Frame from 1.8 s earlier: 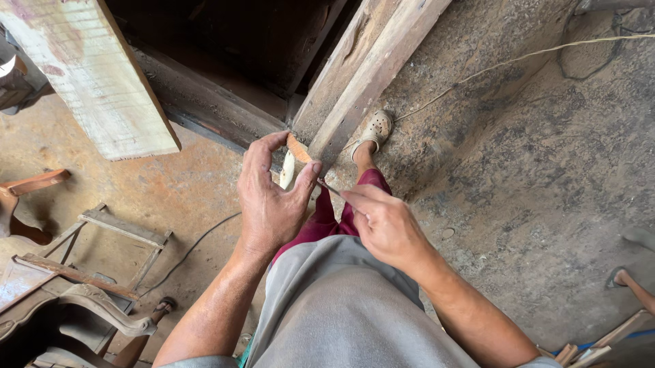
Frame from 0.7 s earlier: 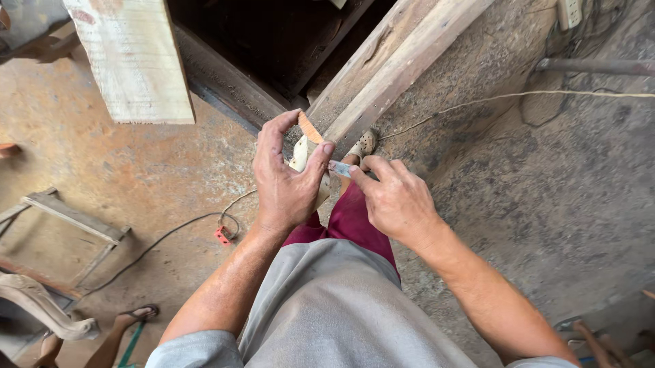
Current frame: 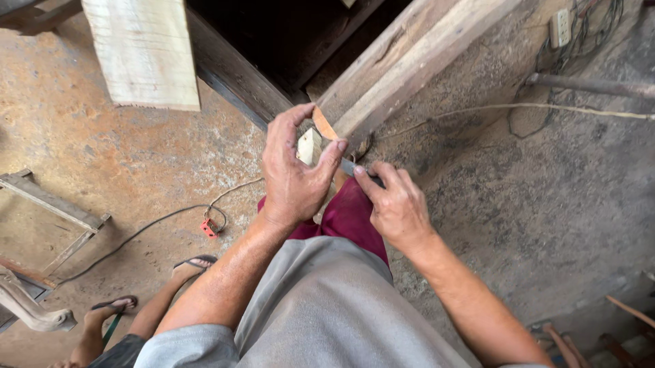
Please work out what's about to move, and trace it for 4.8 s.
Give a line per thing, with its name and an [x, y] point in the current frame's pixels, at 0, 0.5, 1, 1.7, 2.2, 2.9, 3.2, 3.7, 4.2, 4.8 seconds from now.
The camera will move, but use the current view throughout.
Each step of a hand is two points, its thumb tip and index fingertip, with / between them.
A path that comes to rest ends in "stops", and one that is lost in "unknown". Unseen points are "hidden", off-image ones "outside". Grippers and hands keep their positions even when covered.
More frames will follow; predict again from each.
metal knife blade: [353, 170] [358, 165] [357, 167] [356, 180] [348, 182] [348, 187] [337, 183] [360, 175] [348, 174] [361, 177]
small curved orange wood piece: [323, 124] [325, 127] [321, 124] [318, 124] [321, 125] [310, 126] [309, 126] [314, 121] [319, 126] [321, 124]
left hand: [339, 142]/[312, 108] [341, 144]/[312, 110] [339, 142]/[308, 110] [335, 141]/[306, 108] [336, 142]/[310, 110] [327, 142]/[300, 112] [326, 141]/[299, 110] [328, 138]/[303, 107] [334, 142]/[308, 110] [336, 142]/[308, 108]
right hand: [378, 189]/[358, 170] [383, 176]/[366, 164] [381, 183]/[367, 171] [381, 204]/[370, 183] [371, 206]/[363, 190] [370, 208]/[363, 193] [352, 208]/[342, 191] [384, 196]/[371, 179] [372, 193]/[356, 178] [395, 207]/[370, 185]

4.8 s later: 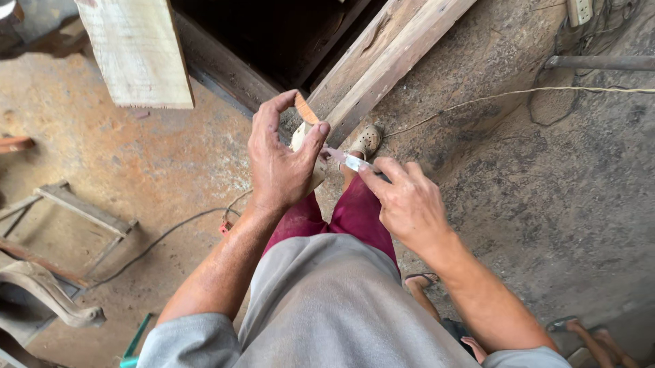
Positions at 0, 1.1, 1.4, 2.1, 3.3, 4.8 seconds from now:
metal knife blade: [354, 163] [340, 169] [347, 177] [373, 142] [358, 146] [343, 185]
small curved orange wood piece: [306, 109] [306, 113] [311, 121] [350, 162] [321, 159] [319, 158]
left hand: [322, 127]/[293, 95] [321, 131]/[293, 100] [323, 139]/[301, 109] [353, 163]/[340, 135] [314, 150]/[302, 142] [309, 153]/[290, 141]
right hand: [390, 192]/[363, 170] [366, 188]/[346, 168] [374, 194]/[358, 174] [359, 161]/[347, 158] [324, 166]/[338, 152] [338, 182]/[335, 167]

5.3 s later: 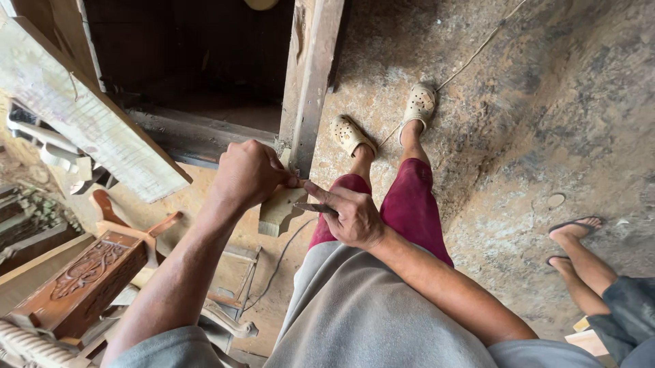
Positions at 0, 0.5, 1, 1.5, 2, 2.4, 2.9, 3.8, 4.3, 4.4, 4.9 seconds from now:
metal knife blade: [318, 209] [368, 169] [332, 159] [335, 140] [345, 158] [333, 169] [303, 176] [312, 179] [305, 177] [308, 175] [318, 173]
left hand: [293, 178]/[279, 173] [264, 172]/[261, 164] [317, 187]/[263, 180] [316, 183]/[247, 192] [321, 180]/[258, 189] [313, 184]/[253, 193] [314, 185]/[258, 194] [314, 182]/[258, 191] stops
right hand: [324, 207]/[308, 179] [375, 185]/[356, 160] [351, 167]/[329, 149] [342, 143]/[335, 134] [370, 166]/[343, 149] [359, 177]/[335, 160] [338, 183]/[308, 172] [352, 183]/[318, 178] [334, 175]/[310, 173] [346, 172]/[316, 169] [360, 171]/[326, 172]

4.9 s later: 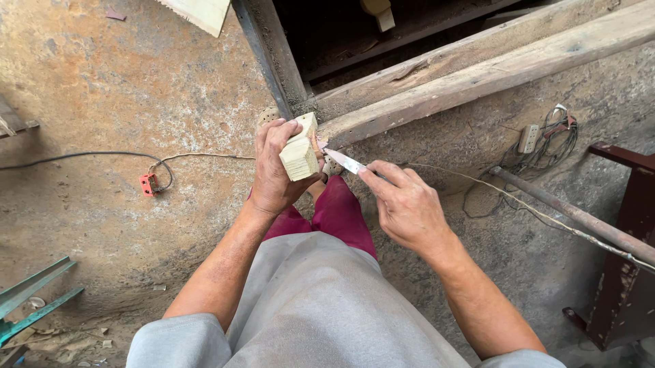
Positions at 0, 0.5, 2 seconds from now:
metal knife blade: [351, 165] [349, 166] [404, 170]
left hand: [320, 164]/[297, 126] [320, 162]/[296, 123] [300, 180]/[272, 108]
right hand: [380, 193]/[362, 171] [376, 187]/[357, 170] [418, 189]/[412, 169]

